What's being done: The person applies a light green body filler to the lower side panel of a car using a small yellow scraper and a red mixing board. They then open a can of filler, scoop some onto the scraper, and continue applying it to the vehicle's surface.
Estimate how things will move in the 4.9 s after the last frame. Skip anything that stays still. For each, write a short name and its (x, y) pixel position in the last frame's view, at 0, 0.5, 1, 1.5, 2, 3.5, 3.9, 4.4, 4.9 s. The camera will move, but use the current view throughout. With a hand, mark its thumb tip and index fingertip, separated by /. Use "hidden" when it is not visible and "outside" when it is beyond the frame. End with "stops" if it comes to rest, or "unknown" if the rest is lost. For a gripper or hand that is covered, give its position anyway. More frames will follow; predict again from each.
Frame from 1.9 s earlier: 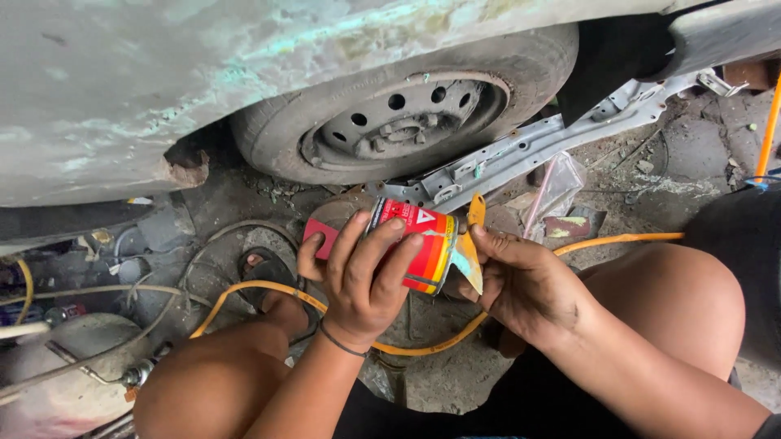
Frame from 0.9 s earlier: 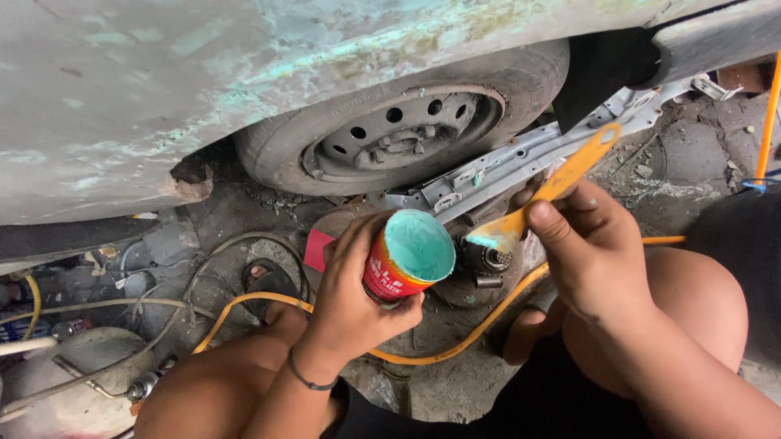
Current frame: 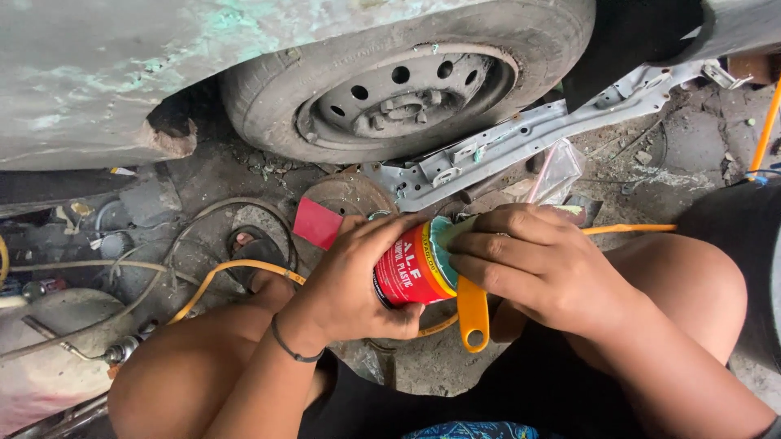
red can of body filler: (416, 263) (416, 268) (418, 267) (412, 261) (405, 248) (451, 219) (444, 221) (400, 210) (309, 223)
yellow plastic scraper: (471, 293) (457, 291) (448, 248) (454, 236) (454, 236) (507, 249) (499, 248) (529, 194) (531, 185)
left hand: (419, 311)/(431, 231) (427, 318)/(429, 229) (428, 314)/(426, 229) (430, 310)/(417, 223) (379, 249)/(423, 222) (485, 248)/(496, 248) (478, 251)/(491, 251) (397, 205)/(406, 199) (335, 238)/(286, 195)
right hand: (480, 283)/(453, 263) (482, 264)/(457, 269) (454, 275)/(456, 267) (447, 247)/(441, 256) (444, 237)/(438, 246) (498, 218)/(465, 212) (492, 222)/(462, 221) (540, 182)/(526, 194) (528, 188)/(529, 178)

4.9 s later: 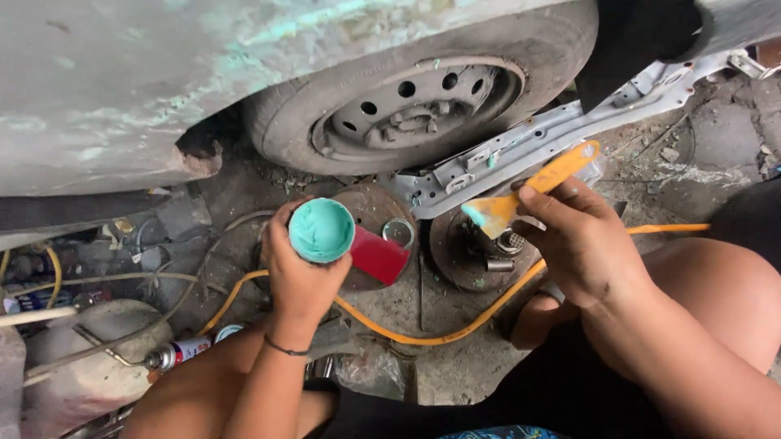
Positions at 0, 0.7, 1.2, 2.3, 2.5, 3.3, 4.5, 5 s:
red can of body filler: (321, 233) (323, 246) (334, 251) (349, 246) (357, 249) (362, 256) (356, 225) (378, 222)
yellow plastic scraper: (531, 190) (439, 211) (403, 221) (442, 223) (465, 251) (439, 289) (475, 204) (479, 231)
round can lid: (398, 232) (398, 232) (384, 234) (383, 223) (403, 231) (385, 240) (356, 215) (379, 218)
left hand: (346, 247)/(298, 208) (334, 268)/(303, 226) (342, 273)/(316, 226) (364, 276)/(324, 223) (378, 278)/(333, 218) (389, 283)/(339, 227) (373, 237)/(341, 215) (379, 238)/(368, 196)
right hand: (527, 193)/(529, 183) (438, 249)/(433, 193) (403, 243)/(406, 216) (425, 257)/(428, 209) (444, 272)/(459, 251) (431, 304)/(429, 289) (467, 240)/(472, 196) (522, 268)/(473, 223)

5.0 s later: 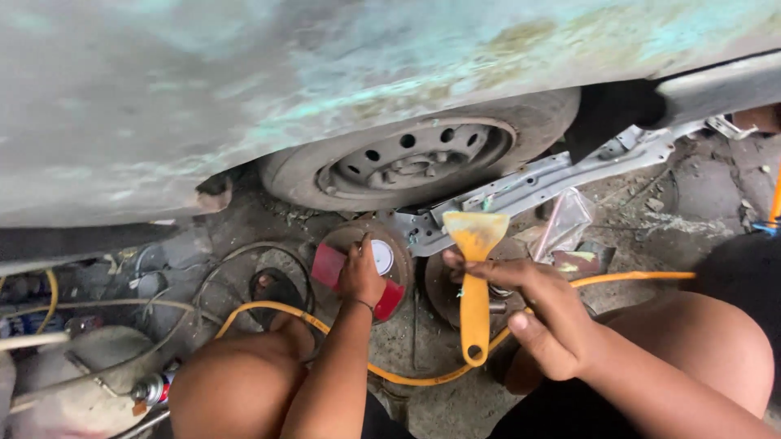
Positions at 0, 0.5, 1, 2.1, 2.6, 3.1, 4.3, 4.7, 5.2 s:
red can of body filler: (378, 260) (376, 260) hidden (358, 266) (358, 266) (358, 266) (358, 266) hidden hidden
yellow plastic scraper: (475, 280) (481, 286) (484, 272) (423, 266) (437, 262) (443, 267) (455, 257) (392, 249) (374, 247)
round can lid: (379, 256) (376, 258) hidden (358, 263) (358, 263) (358, 263) (358, 263) hidden hidden
left hand: (378, 275)/(370, 234) (377, 274)/(369, 234) (423, 247)/(429, 241) (408, 275)/(413, 269) (418, 269)/(411, 248) (410, 257)/(409, 243) (451, 287)/(453, 289) (397, 277)/(402, 279) (382, 271)/(397, 271)
right hand: (514, 318)/(470, 272) (513, 320)/(478, 278) (506, 309)/(480, 267) (436, 303)/(424, 269) (452, 285)/(433, 259) (450, 292)/(441, 263) (496, 303)/(478, 277) (564, 203)/(457, 225) (526, 236)/(445, 208)

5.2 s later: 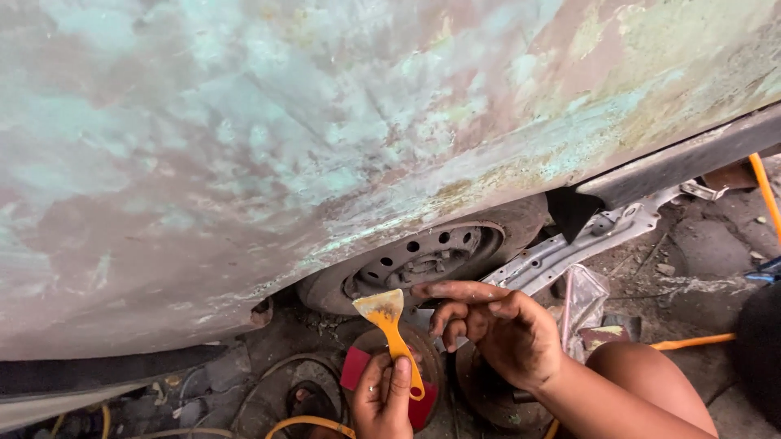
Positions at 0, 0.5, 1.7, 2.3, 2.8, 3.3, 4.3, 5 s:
yellow plastic scraper: (393, 337) (407, 331) (415, 330) stops
left hand: (402, 358)/(416, 357) (416, 355)/(430, 353) (424, 354)/(434, 349) stops
right hand: (495, 306)/(434, 293) (516, 309)/(454, 305) (517, 303)/(456, 301) (518, 305)/(453, 297) (490, 308)/(454, 304) (491, 314)/(451, 298) (491, 321)/(451, 302) (489, 313)/(457, 313)

